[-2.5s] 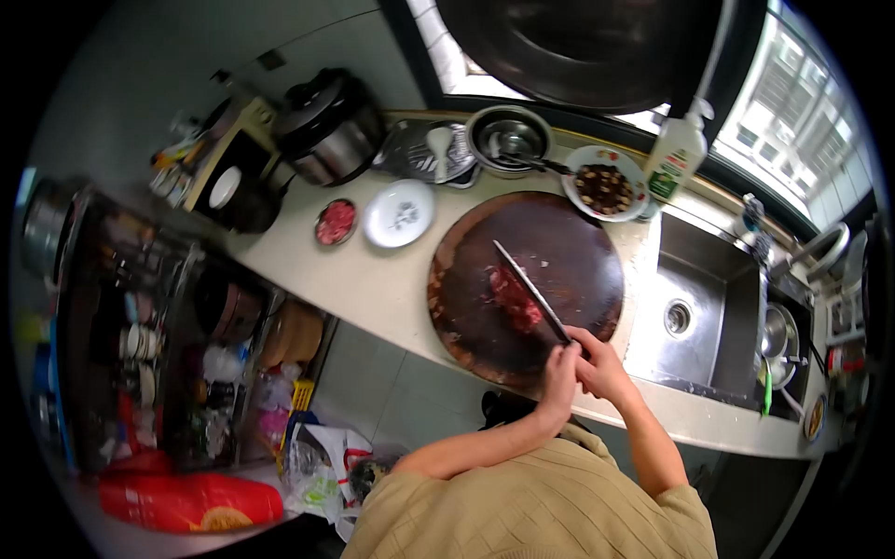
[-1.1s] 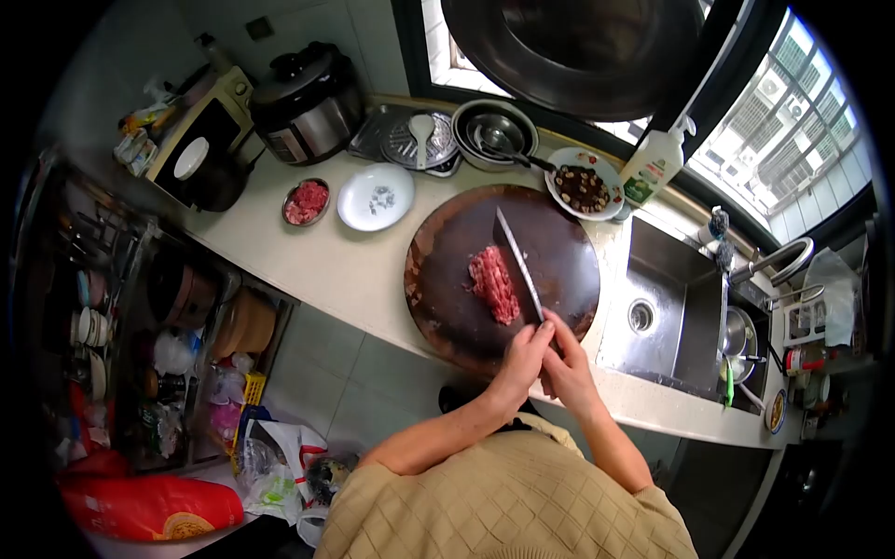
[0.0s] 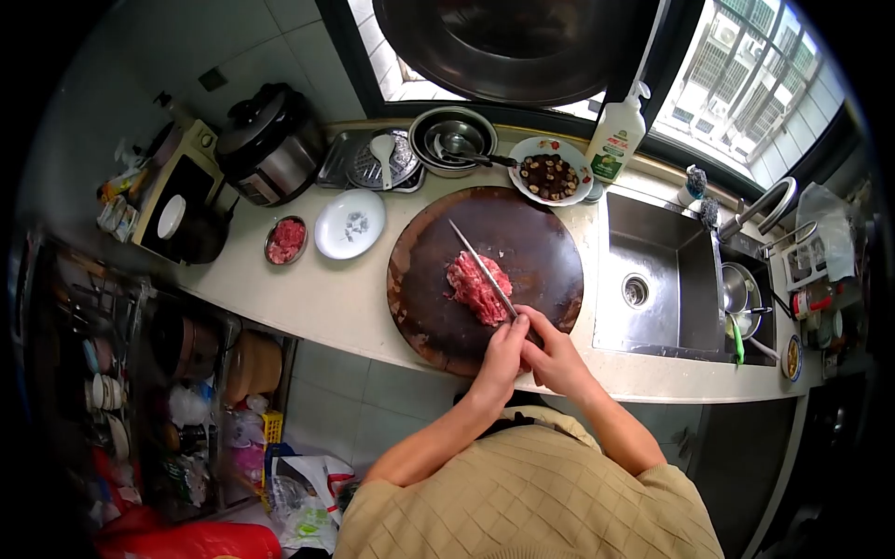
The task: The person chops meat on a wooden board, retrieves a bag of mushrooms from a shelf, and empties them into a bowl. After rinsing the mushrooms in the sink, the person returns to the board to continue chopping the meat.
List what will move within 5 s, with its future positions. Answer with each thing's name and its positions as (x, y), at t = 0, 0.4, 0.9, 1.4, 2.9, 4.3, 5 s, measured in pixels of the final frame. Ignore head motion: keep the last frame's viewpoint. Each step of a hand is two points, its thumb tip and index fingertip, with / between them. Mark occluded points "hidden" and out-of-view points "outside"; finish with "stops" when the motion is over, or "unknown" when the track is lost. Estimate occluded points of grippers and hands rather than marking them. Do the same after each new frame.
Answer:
steel cleaver: (484, 270) (477, 265) (468, 269) (486, 279) (542, 333) (470, 268) (456, 285)
left hand: (521, 316)/(535, 323) (517, 325)/(530, 331) (512, 328)/(527, 332) (514, 322)/(528, 328) (548, 393)/(537, 407) (476, 317)/(475, 350) (475, 329)/(481, 355)
right hand: (522, 343)/(517, 310) (520, 350)/(516, 313) (510, 354)/(510, 319) (521, 341)/(520, 316) (536, 399)/(536, 388) (464, 339)/(481, 316) (471, 346)/(479, 325)

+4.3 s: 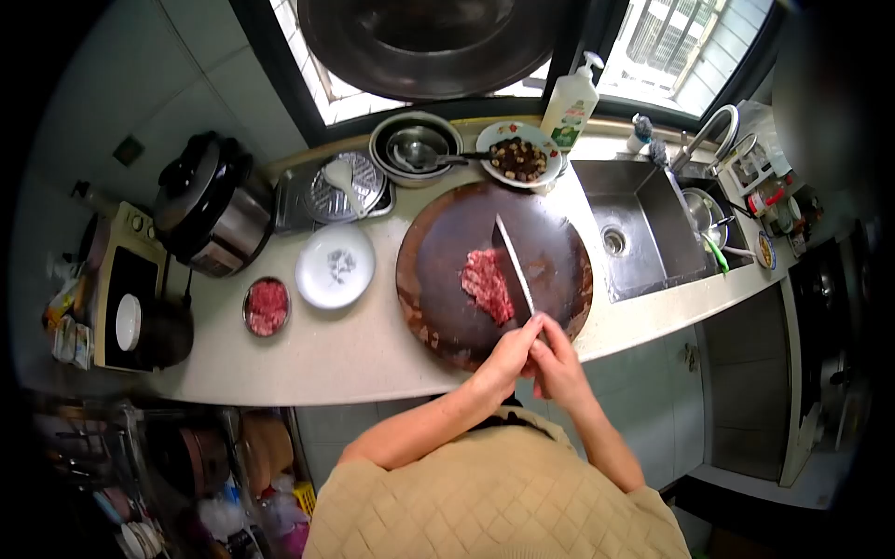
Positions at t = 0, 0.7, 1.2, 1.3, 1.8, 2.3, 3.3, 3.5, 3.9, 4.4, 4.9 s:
steel cleaver: (512, 271) (498, 292) (502, 254) (496, 255) (518, 281) (524, 266) (531, 277) (545, 251) (516, 267) (562, 255) (523, 264)
left hand: (538, 315)/(547, 346) (535, 327)/(548, 349) (534, 322)/(549, 335) (526, 326)/(537, 335) (521, 327)/(534, 341) (539, 322)/(548, 343) (543, 323)/(550, 343) (563, 327)/(569, 346) (545, 324)/(556, 346) (480, 301)/(479, 296) (493, 260)/(470, 247)
right hand: (535, 340)/(535, 313) (539, 344)/(531, 322) (542, 338)/(533, 306) (537, 346)/(538, 312) (542, 344)/(536, 321) (551, 346)/(544, 319) (550, 340)/(542, 327) (573, 349)/(566, 320) (558, 347)/(551, 321) (594, 307)/(585, 291) (575, 307)/(566, 292)

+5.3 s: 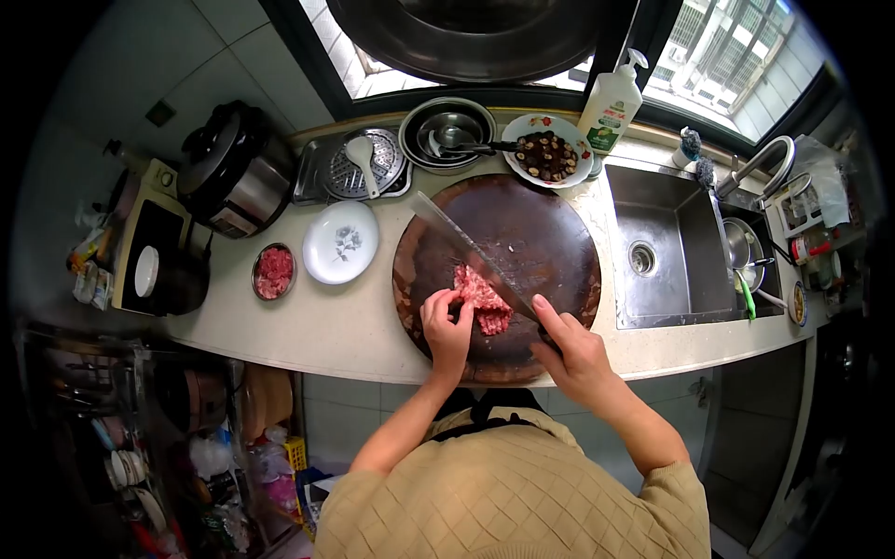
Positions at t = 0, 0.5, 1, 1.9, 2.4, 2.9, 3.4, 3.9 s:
steel cleaver: (475, 254) (476, 274) (495, 265) (472, 303) (477, 292) (480, 295) (463, 318) (490, 300)
left hand: (466, 305)/(458, 296) (478, 330)/(476, 331) (513, 364)/(527, 348) (495, 359)/(510, 379) (506, 374)/(523, 388) (507, 382)/(519, 390) (504, 369)/(520, 387) (523, 366)/(534, 384)
right hand: (533, 347)/(531, 301) (518, 348)/(511, 309) (509, 366)/(519, 327) (488, 373)/(493, 343) (498, 381)/(500, 342) (502, 388)/(500, 354) (497, 389)/(495, 362) (511, 381)/(515, 354)

